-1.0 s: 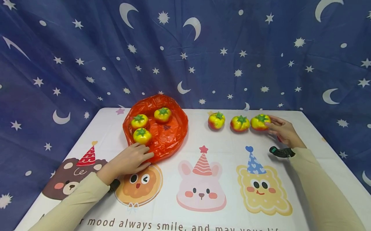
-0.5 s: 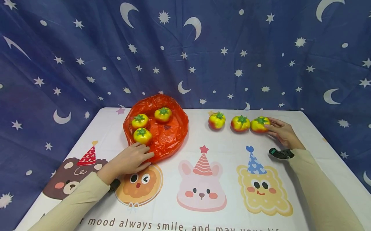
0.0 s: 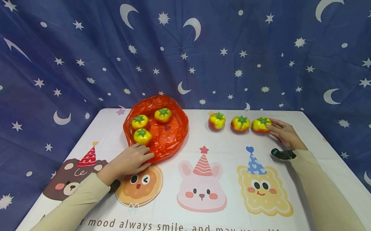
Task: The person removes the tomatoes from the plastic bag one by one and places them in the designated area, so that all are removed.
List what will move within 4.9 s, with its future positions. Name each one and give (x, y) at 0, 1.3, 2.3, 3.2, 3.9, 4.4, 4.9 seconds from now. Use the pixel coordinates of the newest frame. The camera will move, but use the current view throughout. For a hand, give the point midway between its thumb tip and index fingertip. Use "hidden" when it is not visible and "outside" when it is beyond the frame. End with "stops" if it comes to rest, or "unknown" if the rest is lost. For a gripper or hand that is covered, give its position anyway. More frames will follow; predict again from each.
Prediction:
right hand: (267, 123) (276, 118) (257, 102) (228, 95) (200, 95) (180, 99) (164, 106)

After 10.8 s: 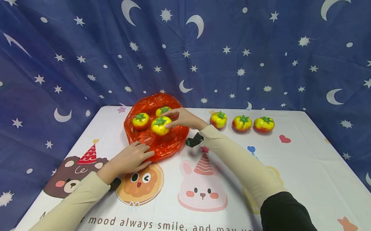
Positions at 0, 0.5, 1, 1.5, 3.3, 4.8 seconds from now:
yellow-red tomato: (161, 126) (178, 126) (191, 130) (209, 133) (269, 127) (291, 129)
right hand: (163, 121) (179, 121) (193, 126) (210, 129) (272, 124) (296, 128)

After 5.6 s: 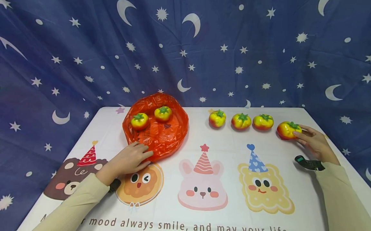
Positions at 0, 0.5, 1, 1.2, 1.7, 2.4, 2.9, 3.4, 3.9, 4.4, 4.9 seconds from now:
right hand: (296, 128) (294, 127) (295, 128) (295, 128) (302, 129) (308, 122) (287, 111) (256, 102) (227, 99) (201, 96) (183, 97)

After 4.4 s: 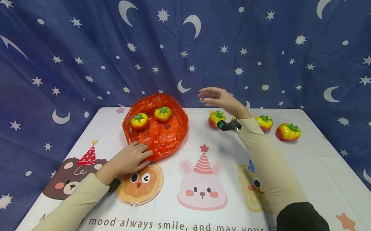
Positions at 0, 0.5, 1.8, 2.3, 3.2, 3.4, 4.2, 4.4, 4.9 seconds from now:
right hand: (201, 97) (184, 97) (163, 107) (165, 109) (166, 112) (165, 113) stops

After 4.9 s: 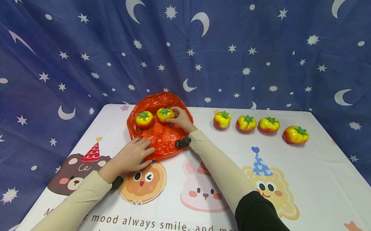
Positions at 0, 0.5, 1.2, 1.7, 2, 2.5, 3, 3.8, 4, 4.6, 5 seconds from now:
yellow-red tomato: (165, 116) (165, 115) (167, 114) (177, 116) (187, 119) (212, 122) (231, 125) (250, 133) (255, 134) (262, 137) (263, 137)
right hand: (168, 114) (167, 114) (170, 113) (180, 116) (190, 119) (216, 122) (235, 124) (256, 131) (259, 133) (266, 136) (267, 136)

